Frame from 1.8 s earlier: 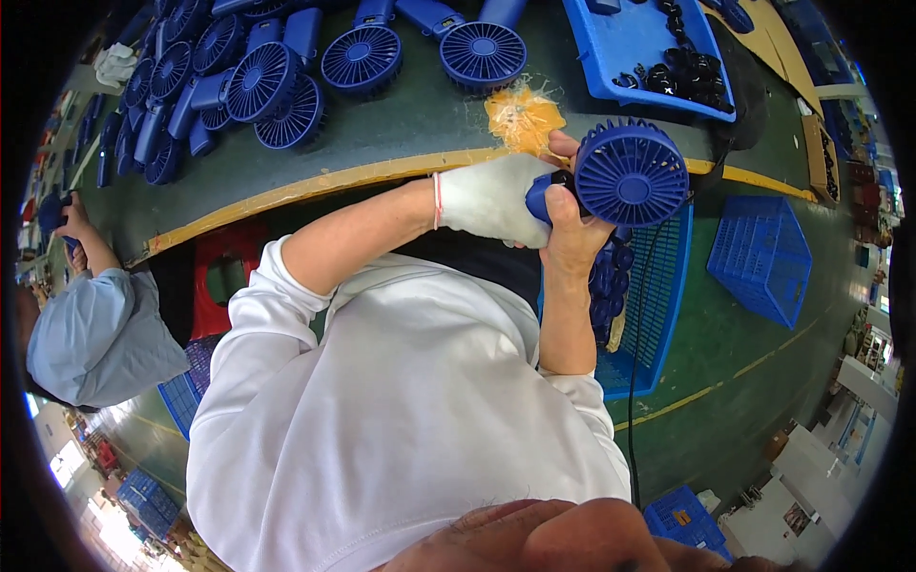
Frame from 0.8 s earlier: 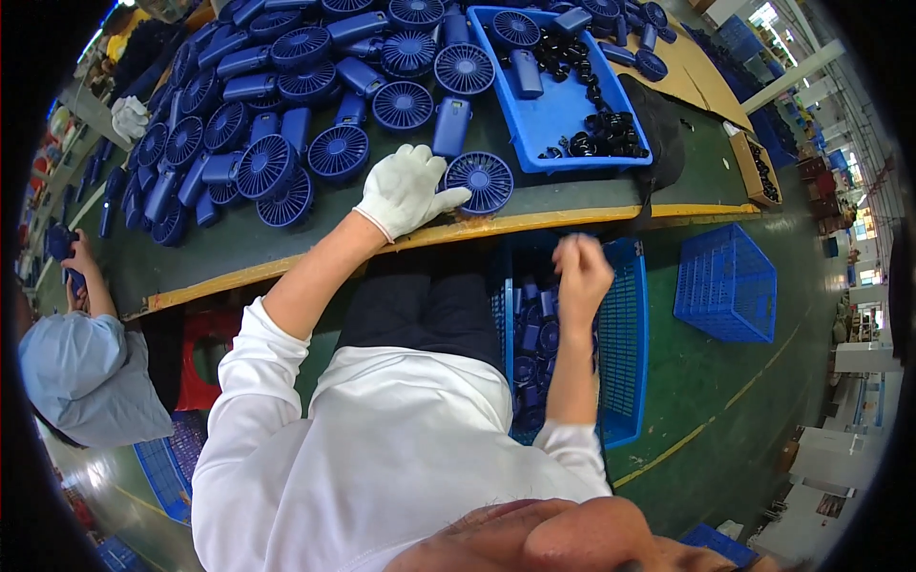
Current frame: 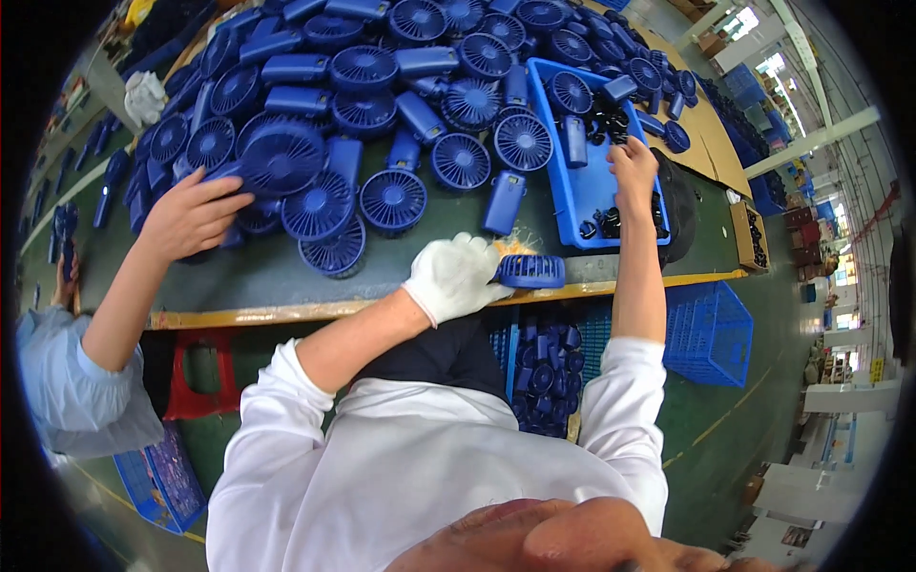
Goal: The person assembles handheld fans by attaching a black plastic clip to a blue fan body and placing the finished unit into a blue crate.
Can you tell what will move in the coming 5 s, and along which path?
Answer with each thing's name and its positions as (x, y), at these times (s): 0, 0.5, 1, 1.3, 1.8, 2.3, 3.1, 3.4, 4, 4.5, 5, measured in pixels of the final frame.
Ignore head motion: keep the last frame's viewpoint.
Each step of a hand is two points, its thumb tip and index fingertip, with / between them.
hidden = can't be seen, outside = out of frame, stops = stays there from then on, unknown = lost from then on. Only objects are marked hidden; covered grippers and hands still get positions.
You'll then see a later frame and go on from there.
blue handheld fan: (521, 270) (477, 203) (515, 240) (508, 219) (493, 213) (491, 209) (525, 248) (516, 244) (554, 308) (549, 275) (572, 356)
black plastic clip: hidden (525, 273) (530, 275) (540, 274) (511, 264) (517, 271) (512, 265) (494, 257) (512, 317) (518, 285) hidden
left hand: (505, 291)/(480, 268) (486, 240)/(489, 237) (518, 291)/(499, 282) (523, 276)/(501, 263) (500, 267)/(493, 251) (502, 267)/(492, 250) (491, 240)/(502, 256) (517, 264)/(503, 289) (508, 335)/(510, 316) (524, 333)/(524, 316) (502, 205)/(472, 170)
right hand: (609, 150)/(608, 150) (525, 296)/(523, 284) (523, 282)/(517, 280) (543, 277)/(548, 284) (519, 271)/(515, 262) (518, 281)/(526, 269) (502, 278)/(514, 274) (527, 298)/(538, 297) (508, 328)/(518, 270) (520, 291)/(506, 279) (562, 359)/(551, 357)

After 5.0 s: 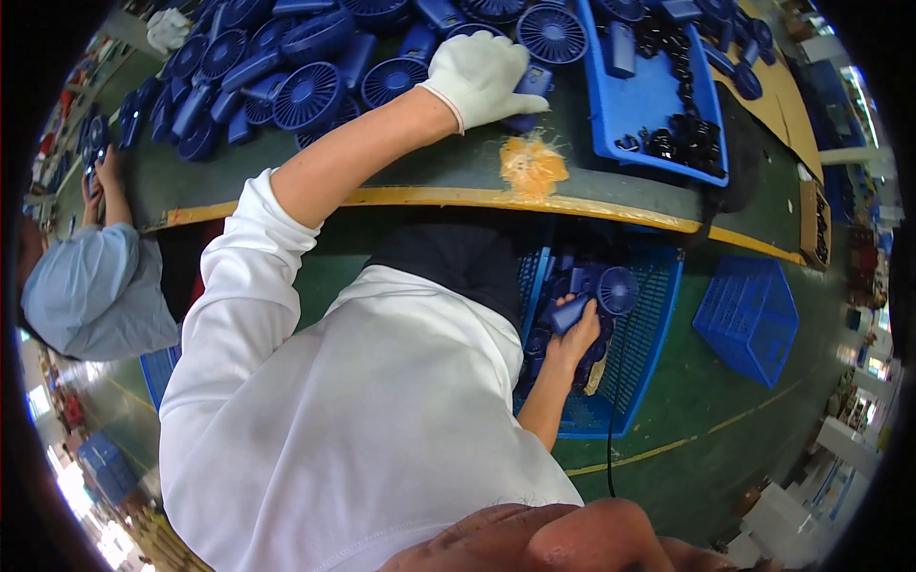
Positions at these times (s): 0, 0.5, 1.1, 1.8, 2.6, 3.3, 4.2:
blue handheld fan: (544, 54) (552, 114) (551, 161) (511, 129) (555, 193) (603, 300) hidden
blue handheld fan: (621, 29) (621, 29) (621, 29) (621, 29) (621, 29) (621, 30) (654, 92)
black plastic clip: hidden hidden hidden (532, 171) (539, 217) hidden hidden
left hand: (536, 104)/(505, 65) (498, 132)/(506, 102) (526, 187)/(507, 156) (505, 156)/(517, 173) (531, 190)/(526, 239) (641, 56)/(617, 65) (632, 142)/(612, 63)
right hand: (590, 299)/(580, 295) (666, 174)/(668, 177) (669, 74)/(683, 80) (518, 186)/(535, 177) (573, 210)/(516, 200) (583, 294)/(581, 291) (676, 75)/(682, 82)

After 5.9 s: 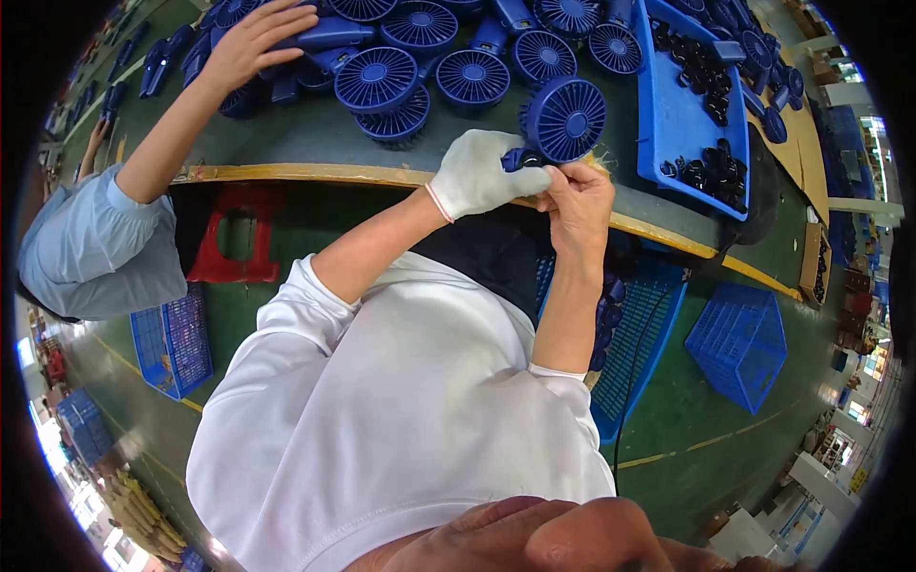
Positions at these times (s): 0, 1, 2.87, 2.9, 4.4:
blue handheld fan: (555, 129) (607, 196) hidden hidden hidden
blue handheld fan: (537, 46) (537, 46) (584, 150) (584, 132) (606, 297)
black plastic clip: (532, 159) (572, 205) hidden hidden hidden
black plastic clip: hidden hidden (665, 172) (650, 183) hidden
left hand: (545, 166)/(522, 169) (572, 173)/(556, 232) (571, 178)/(544, 169) (570, 165)/(549, 164) (587, 170)/(568, 151)
right hand: (538, 167)/(542, 168) (586, 197)/(569, 182) (661, 171)/(667, 166) (652, 184)/(660, 176) (584, 287)/(595, 275)

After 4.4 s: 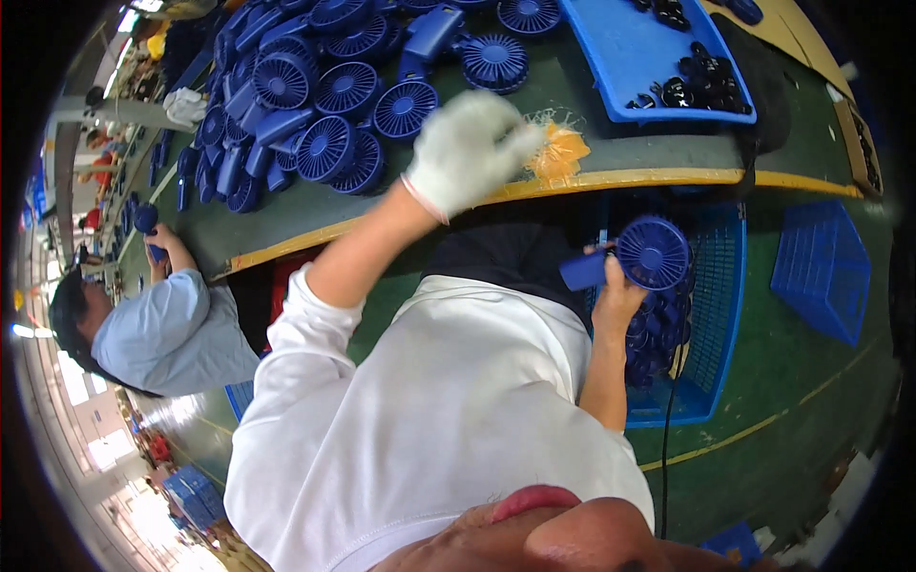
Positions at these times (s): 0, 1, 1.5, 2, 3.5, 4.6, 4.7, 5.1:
blue handheld fan: hidden (541, 156) (547, 165) (547, 150) (514, 118) (643, 215) (649, 243) (656, 252)
black plastic clip: hidden hidden hidden hidden (491, 147) (621, 213) (630, 242) hidden
left hand: (533, 138)/(512, 127) (509, 184)/(496, 151) (528, 191)/(499, 161) (521, 175)/(493, 145) (522, 143)/(522, 176) (580, 222)/(568, 168) (548, 174)/(532, 129) (451, 58)/(470, 41)
right hand: (607, 257)/(617, 240) (639, 10)/(643, 9) unknown

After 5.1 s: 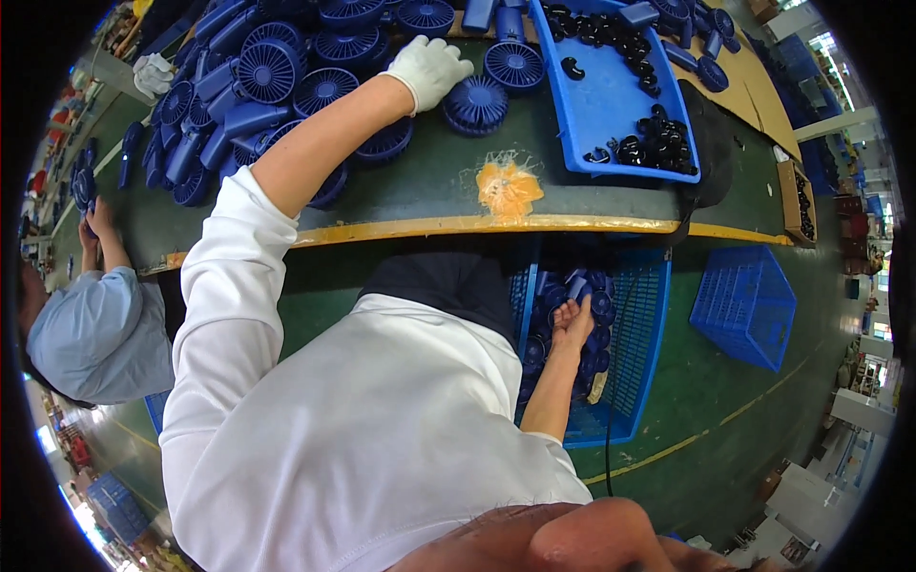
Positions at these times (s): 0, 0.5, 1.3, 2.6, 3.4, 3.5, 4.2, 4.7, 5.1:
blue handheld fan: (469, 97) (514, 189) (488, 126) (544, 213) (600, 295) (588, 312) hidden hidden hidden
blue handheld fan: (512, 54) (512, 54) (512, 54) (512, 54) (512, 54) (512, 54) (523, 166) (523, 203) (525, 205)
black plastic clip: hidden hidden (550, 184) (518, 229) hidden hidden hidden hidden hidden
left hand: (435, 86)/(456, 73) (483, 194)/(479, 180) (495, 159)/(485, 172) (513, 196)/(514, 256) (551, 221)/(552, 179) (536, 123)/(526, 73) (526, 176)/(513, 141) (500, 227)/(490, 187) (504, 226)/(484, 192)
right hand: (588, 292)/(577, 297) (571, 66)/(580, 62) (530, 201)/(546, 189) (533, 221)/(509, 209) (588, 286)/(577, 271) (585, 301)/(570, 300) (572, 65)/(575, 60) (554, 38)/(555, 33) (589, 27)/(591, 28)

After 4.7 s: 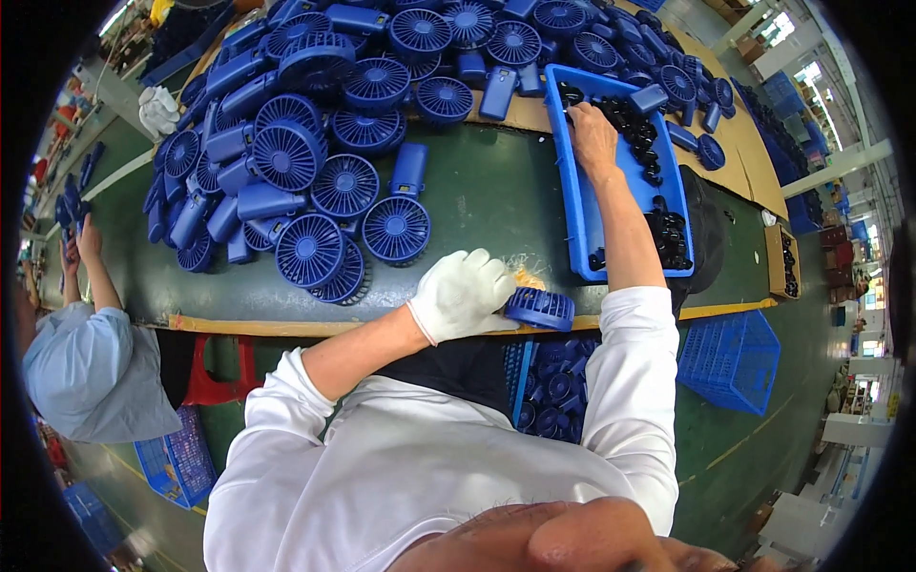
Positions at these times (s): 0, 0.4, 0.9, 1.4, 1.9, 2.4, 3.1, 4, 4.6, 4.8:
blue handheld fan: (531, 306) (533, 307) (544, 314) (501, 231) (494, 253) (519, 289) (582, 357) hidden hidden hidden
blue handheld fan: (399, 213) (399, 213) (399, 213) (399, 213) (399, 213) (399, 213) (399, 213) (506, 266) (496, 304) (497, 298)
black plastic clip: hidden hidden hidden (618, 185) (475, 279) (489, 310) (546, 358) hidden hidden hidden
left hand: (508, 327)/(501, 290) (512, 326)/(495, 293) (525, 328)/(503, 301) (502, 265)/(481, 271) (491, 294)/(481, 294) (510, 312)/(504, 334) (533, 364)/(536, 329) (510, 292)/(516, 241) (484, 316)/(462, 291) (483, 314)/(461, 287)
right hand: (565, 121)/(567, 115) (600, 109)/(601, 109) (605, 92)/(607, 82) (611, 187)/(602, 175) (482, 301)/(487, 295) (537, 305)/(490, 301) (557, 386)/(538, 302) (613, 201)/(615, 201) (609, 140)/(612, 129) (622, 153)/(622, 135)

